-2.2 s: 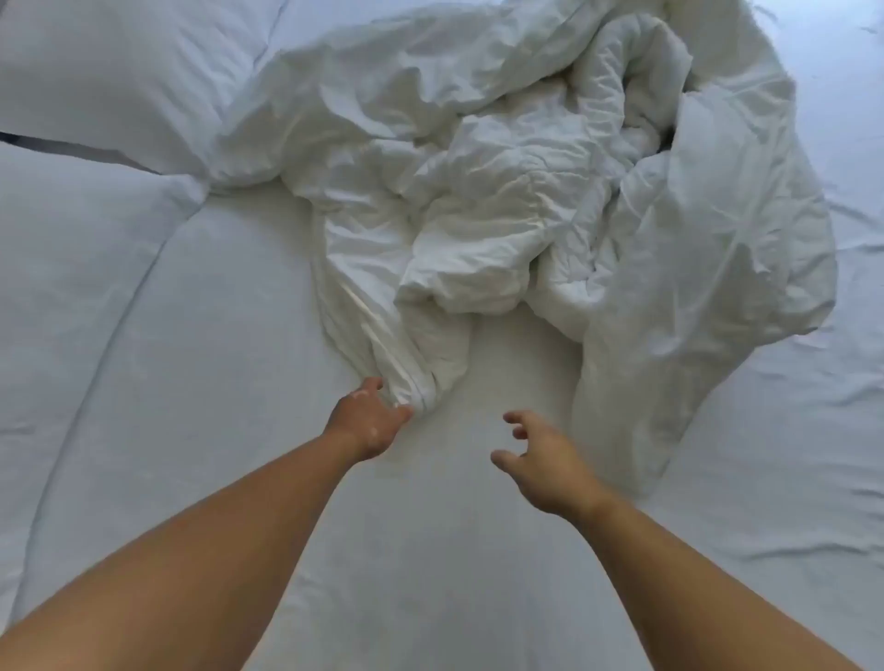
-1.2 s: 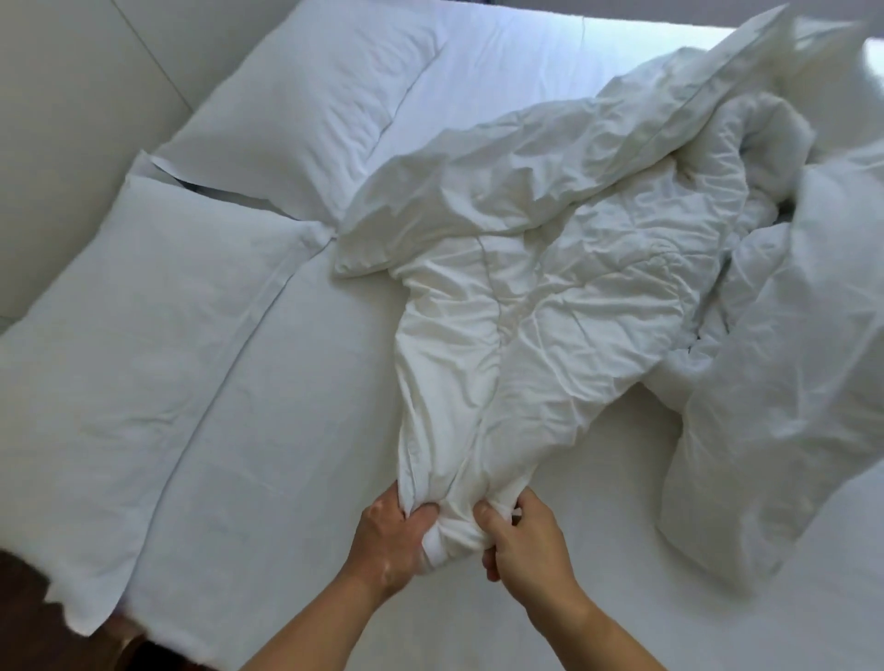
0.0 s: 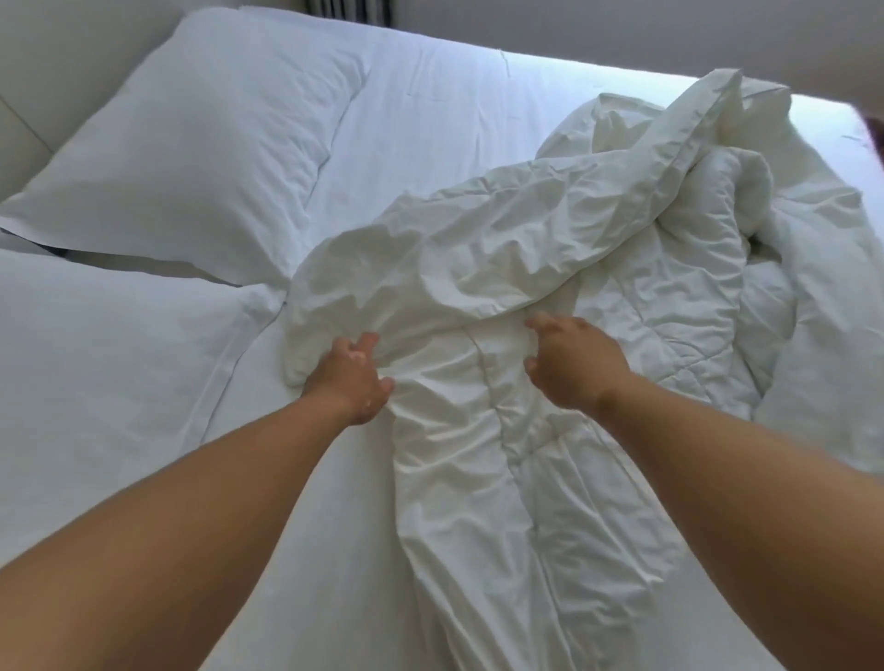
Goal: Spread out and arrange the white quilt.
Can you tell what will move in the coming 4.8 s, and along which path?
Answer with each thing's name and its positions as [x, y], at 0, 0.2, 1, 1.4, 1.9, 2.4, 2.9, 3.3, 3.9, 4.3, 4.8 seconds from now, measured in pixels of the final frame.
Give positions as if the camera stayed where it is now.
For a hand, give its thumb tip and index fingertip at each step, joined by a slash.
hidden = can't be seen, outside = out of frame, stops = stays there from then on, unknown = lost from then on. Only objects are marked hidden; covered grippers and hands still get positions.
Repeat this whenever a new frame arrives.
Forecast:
white quilt: [622, 318] [622, 318] [601, 329] [622, 358] [536, 409] [561, 358] [561, 358] [574, 369] [718, 527] outside [873, 574]
left hand: [393, 376]/[373, 336] [419, 336]/[402, 282] [422, 402]/[407, 405] [354, 657]/[382, 616] outside outside [635, 465]/[593, 384] [670, 522]/[668, 458] outside outside outside
right hand: [535, 350]/[531, 327] [505, 319]/[492, 286] [517, 366]/[530, 383] outside outside outside [759, 351]/[755, 267] [883, 451]/[836, 418] outside outside outside

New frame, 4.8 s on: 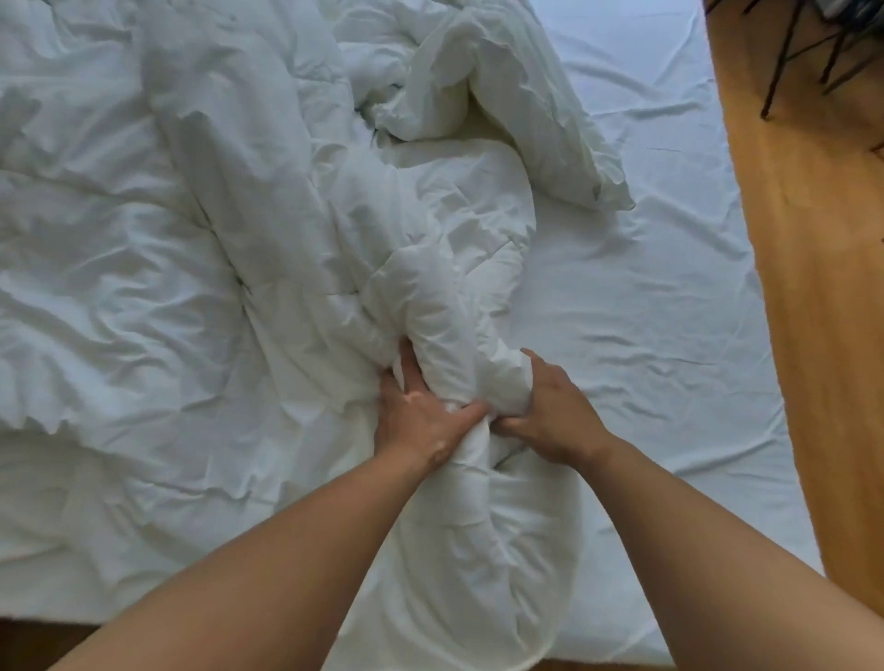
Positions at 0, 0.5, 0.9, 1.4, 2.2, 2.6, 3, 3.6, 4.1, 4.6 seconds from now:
white quilt: [290, 235] [316, 262] [439, 300] [547, 358] [620, 397] [697, 413] [665, 381] [827, 389] [410, 284] [410, 284]
left hand: [494, 402]/[398, 332] [500, 390]/[403, 338] [532, 448]/[471, 414] [748, 513]/[690, 502] [841, 599]/[770, 545] outside/[829, 603] [878, 572]/[837, 509] outside outside outside
right hand: [488, 426]/[511, 367] [495, 409]/[502, 369] [671, 443]/[661, 407] [781, 425]/[754, 445] [839, 410]/[838, 408] outside/[841, 422] [814, 408]/[767, 418] outside outside outside

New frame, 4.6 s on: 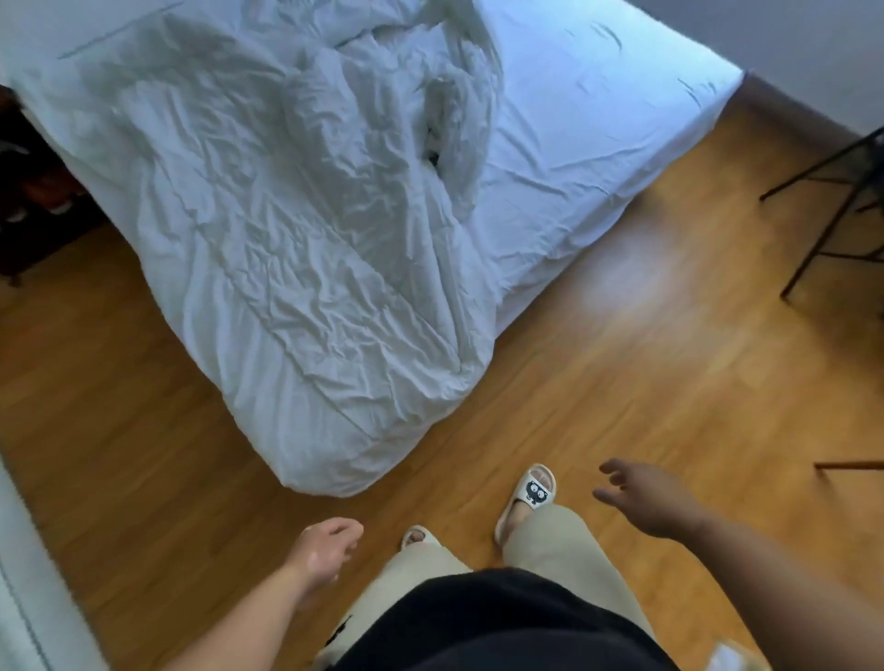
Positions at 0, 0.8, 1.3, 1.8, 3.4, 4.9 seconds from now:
left hand: [361, 528]/[366, 532] [594, 321]/[593, 330] [667, 173]/[665, 182] [772, 53]/[759, 66] outside outside
right hand: [589, 488]/[601, 469] [788, 364]/[784, 375] [868, 236]/[864, 248] outside outside outside

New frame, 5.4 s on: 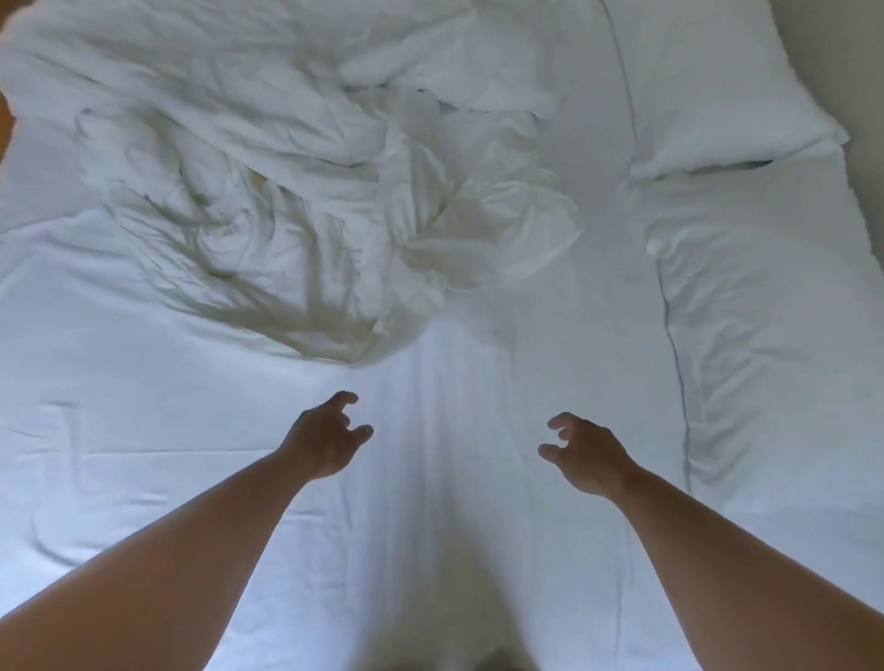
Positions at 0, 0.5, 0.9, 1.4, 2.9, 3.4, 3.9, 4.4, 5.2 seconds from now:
white quilt: [304, 159] [304, 159] [357, 221] [350, 186] [472, 308] [473, 304] [480, 298] [512, 368] [483, 334]
left hand: [368, 426]/[355, 401] [448, 288]/[420, 249] [442, 287]/[424, 261] [443, 298]/[437, 288] [521, 517]/[548, 485] [592, 444]/[648, 437] [572, 484]/[588, 477] [644, 532]/[669, 522] [673, 551]/[682, 526]
right hand: [543, 447]/[551, 428] [500, 287]/[493, 247] [480, 260]/[483, 231] [499, 278]/[508, 271] [615, 552]/[660, 534] [562, 520]/[572, 511] [605, 560]/[630, 544] [652, 626]/[689, 620] [682, 624]/[705, 605]

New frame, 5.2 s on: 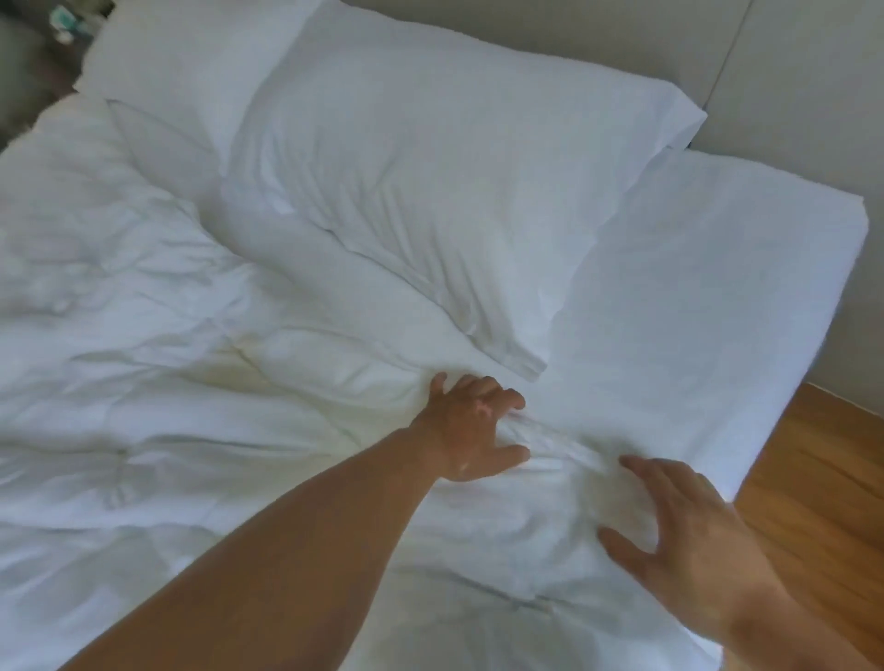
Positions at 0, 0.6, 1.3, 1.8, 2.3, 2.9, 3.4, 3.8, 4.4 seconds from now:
white quilt: [207, 443] [124, 403] [283, 360] [256, 434] [256, 434] [188, 453] [166, 511] [176, 532] outside
left hand: [523, 448]/[519, 405] [440, 401]/[455, 381] [482, 367]/[475, 350] [449, 478]/[439, 422] outside outside outside outside outside
right hand: [589, 534]/[619, 461] [576, 499]/[601, 468] [612, 486]/[648, 488] [551, 547]/[540, 502] outside/[376, 636] outside/[375, 631] outside outside outside

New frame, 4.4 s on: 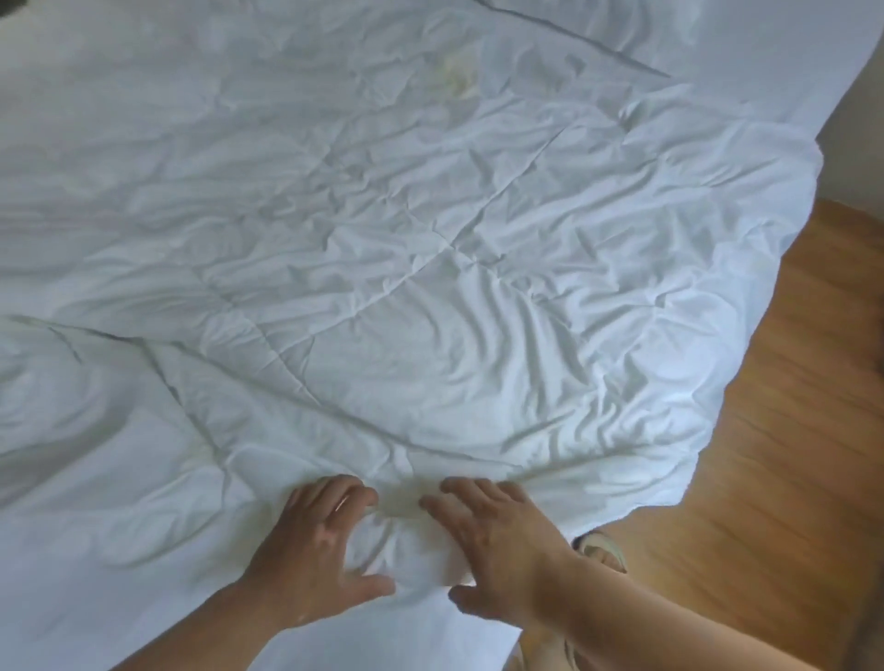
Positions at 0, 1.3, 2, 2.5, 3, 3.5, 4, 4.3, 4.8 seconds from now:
white quilt: [359, 249] [196, 412] [134, 499] [42, 614] [80, 589] outside outside outside outside
left hand: [391, 598]/[376, 514] outside outside outside outside outside outside outside outside
right hand: [460, 590]/[433, 502] outside outside outside outside outside outside outside outside

